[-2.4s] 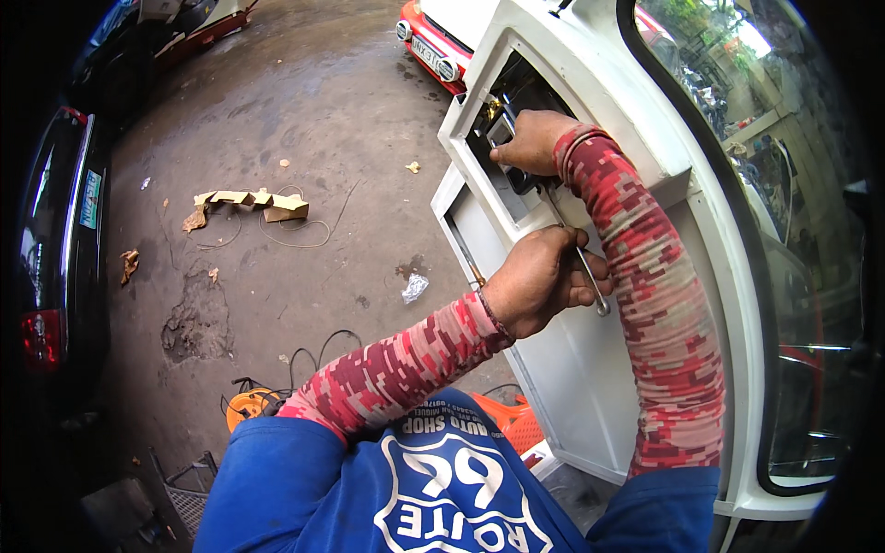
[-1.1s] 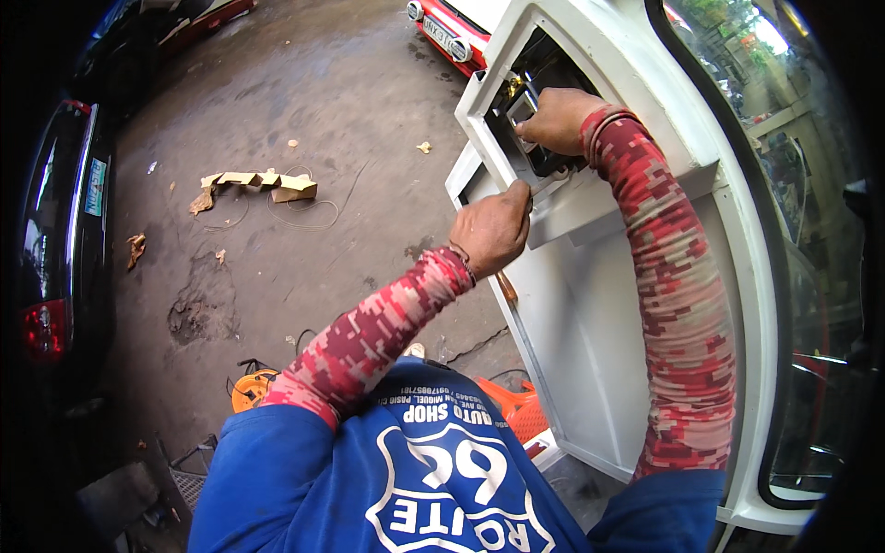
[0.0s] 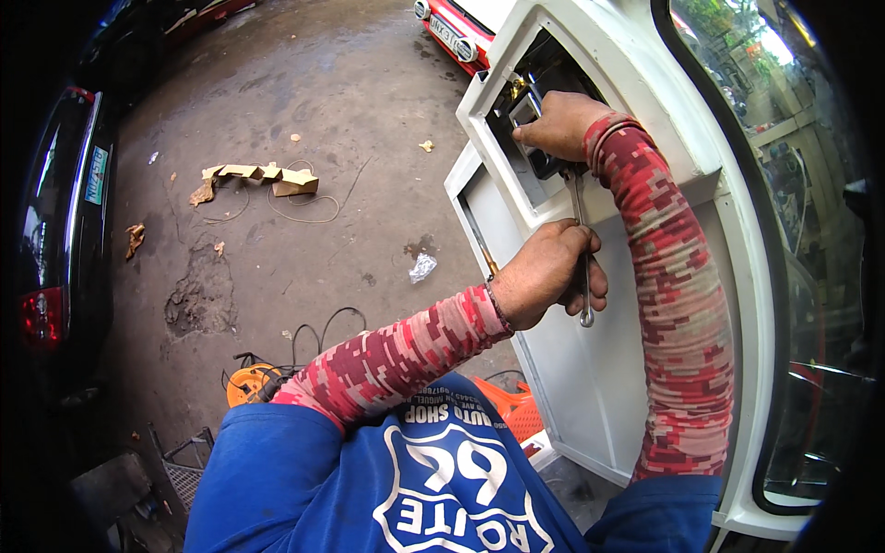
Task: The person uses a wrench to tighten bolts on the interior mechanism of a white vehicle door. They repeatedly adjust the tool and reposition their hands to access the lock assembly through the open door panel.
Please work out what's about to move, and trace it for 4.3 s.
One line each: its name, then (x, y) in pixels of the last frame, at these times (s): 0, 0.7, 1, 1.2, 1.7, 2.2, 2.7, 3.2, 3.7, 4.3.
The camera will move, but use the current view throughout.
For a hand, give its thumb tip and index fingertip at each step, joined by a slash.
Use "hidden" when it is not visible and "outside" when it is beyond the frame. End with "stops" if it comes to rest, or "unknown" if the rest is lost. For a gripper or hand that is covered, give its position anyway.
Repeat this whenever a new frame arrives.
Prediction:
silver combination wrench: (584, 245) (606, 234) (585, 242) (604, 236) (599, 240) (580, 245) (572, 238) (528, 212) (555, 228) (504, 188)
left hand: (586, 234)/(595, 248) (602, 217)/(622, 232) (590, 232)/(598, 248) (599, 215)/(618, 228) (595, 220)/(610, 230) (582, 231)/(590, 248) (576, 230)/(580, 249) (541, 211)/(530, 202) (555, 226)/(549, 241) (510, 206)/(506, 196)
right hand: (515, 133)/(550, 142) (520, 133)/(552, 135) (522, 132)/(556, 134) (520, 133)/(554, 136) (519, 134)/(552, 136) (520, 136)/(548, 134) (512, 133)/(551, 138) (502, 123)/(551, 137) (496, 122)/(552, 138) (494, 123)/(548, 135)

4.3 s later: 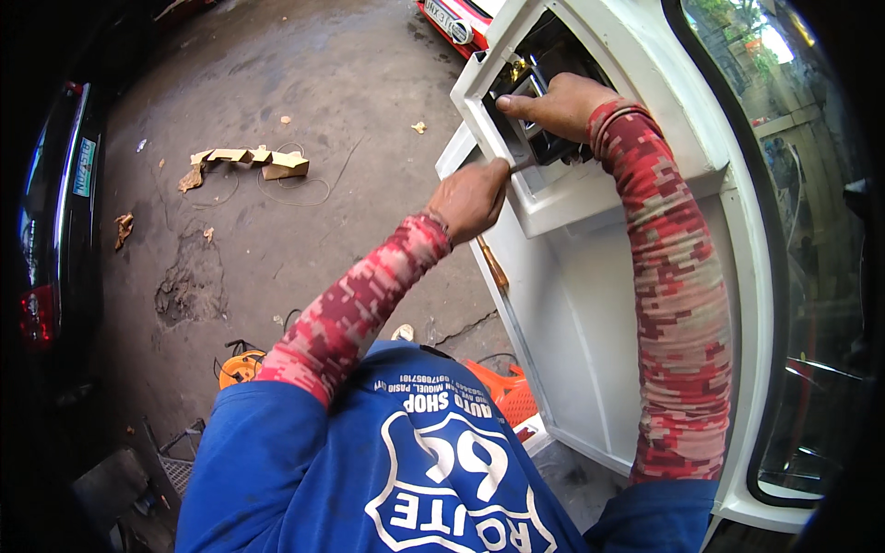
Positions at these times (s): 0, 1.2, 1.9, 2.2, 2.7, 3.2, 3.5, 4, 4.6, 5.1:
silver combination wrench: (503, 171) (571, 233) (561, 222) (544, 218) (534, 208) (555, 236) (570, 235) (580, 233) (566, 219) (541, 222)
left hand: (509, 190)/(505, 179) (578, 216)/(584, 236) (571, 208)/(573, 230) (554, 209)/(547, 219) (538, 218)/(526, 224) (561, 220)/(563, 245) (574, 215)/(581, 239) (585, 215)/(594, 237) (568, 213)/(564, 217) (548, 221)/(534, 238)
right hand: (497, 105)/(550, 119) (510, 100)/(555, 117) (514, 105)/(558, 113) (507, 113)/(547, 115) (506, 114)/(542, 117) (510, 107)/(549, 117) stops

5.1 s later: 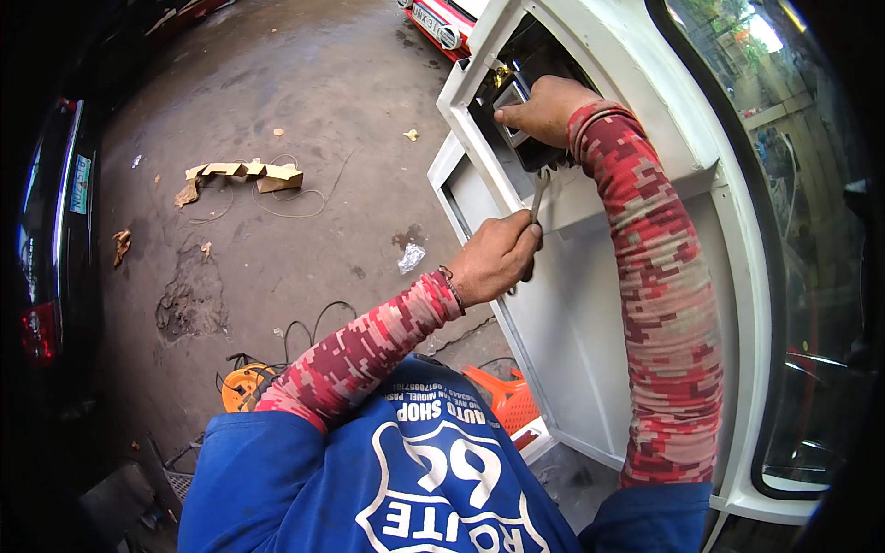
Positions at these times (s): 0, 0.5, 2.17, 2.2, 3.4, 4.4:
silver combination wrench: (531, 228) (580, 233) (580, 237) (579, 239) (582, 234) (511, 223)
left hand: (538, 227)/(525, 244) (579, 207)/(594, 232) (581, 217)/(601, 242) (578, 217)/(594, 241) (580, 212)/(591, 231) (520, 228)/(512, 222)
right hand: (496, 114)/(541, 123) (498, 113)/(545, 118) (498, 127)/(536, 129) (498, 125)/(536, 127) (497, 118)/(539, 122) (492, 117)/(521, 119)

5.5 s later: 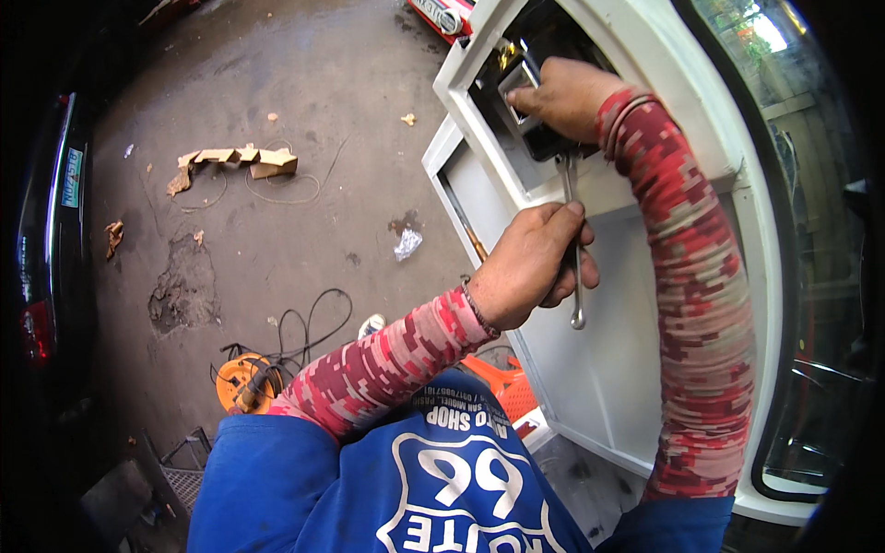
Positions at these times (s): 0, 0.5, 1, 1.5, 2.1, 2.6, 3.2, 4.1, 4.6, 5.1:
silver combination wrench: (574, 235) (582, 234) (596, 226) (515, 197) (594, 234) (551, 210) (565, 228) (540, 215) (574, 236) (574, 232)
left hand: (578, 204)/(586, 239) (585, 201)/(593, 235) (590, 193)/(601, 219) (533, 197)/(519, 208) (592, 193)/(607, 230) (562, 197)/(554, 216) (575, 202)/(572, 240) (552, 211)/(533, 224) (579, 201)/(583, 240) (581, 200)/(585, 236)

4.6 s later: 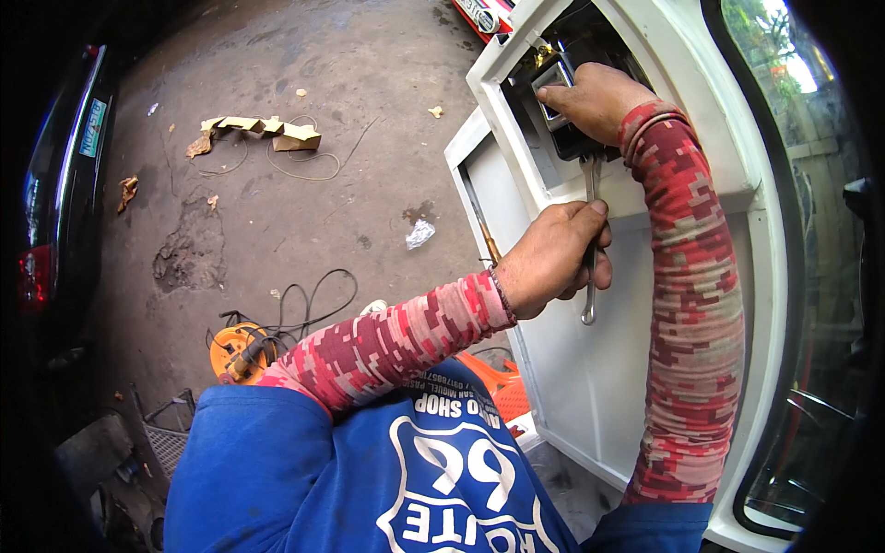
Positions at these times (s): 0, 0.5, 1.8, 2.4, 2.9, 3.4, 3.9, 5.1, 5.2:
silver combination wrench: (593, 235) (594, 232) (558, 216) (626, 230) (545, 179) (585, 231) (598, 233) (565, 227) (581, 227)
left hand: (602, 202)/(602, 241) (604, 201)/(604, 237) (571, 210)/(549, 232) (618, 186)/(635, 220) (557, 181)/(535, 181) (599, 205)/(592, 242) (612, 199)/(610, 233) (579, 213)/(559, 243) (596, 208)/(583, 244)
right hand: (540, 86)/(582, 110) (546, 85)/(585, 106) (548, 89)/(584, 112) (546, 86)/(586, 107) (546, 87)/(584, 102) (545, 88)/(584, 104) (555, 95)/(577, 98) (557, 95)/(584, 104) (550, 87)/(588, 104)

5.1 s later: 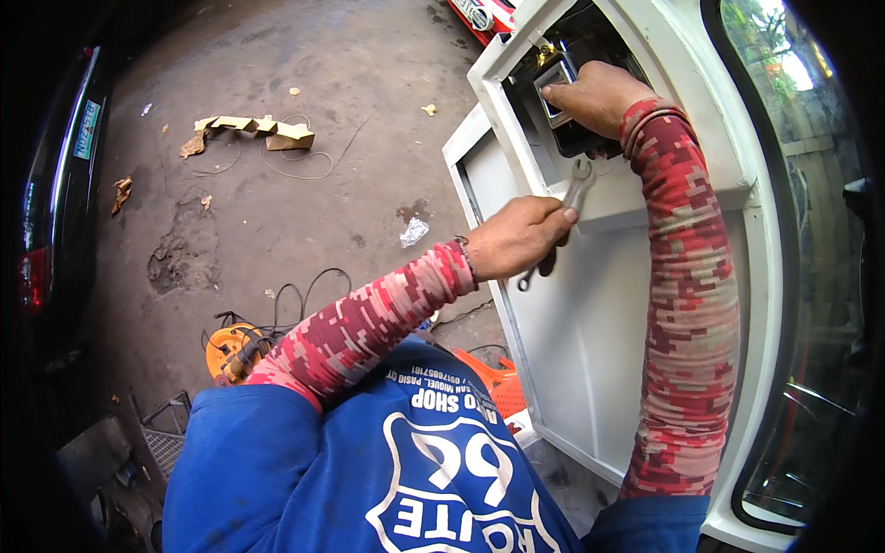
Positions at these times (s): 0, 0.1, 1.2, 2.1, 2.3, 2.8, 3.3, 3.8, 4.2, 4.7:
silver combination wrench: (561, 223) (577, 223) (584, 226) (577, 225) (592, 228) (623, 227) (561, 197) (572, 221) (591, 225) (570, 210)
left hand: (575, 209)/(556, 239) (592, 204)/(579, 240) (598, 198)/(589, 239) (594, 200)/(581, 238) (608, 198)/(598, 236) (623, 187)/(626, 219) (582, 191)/(555, 211) (586, 205)/(566, 232) (608, 194)/(601, 233) (595, 189)/(574, 223)

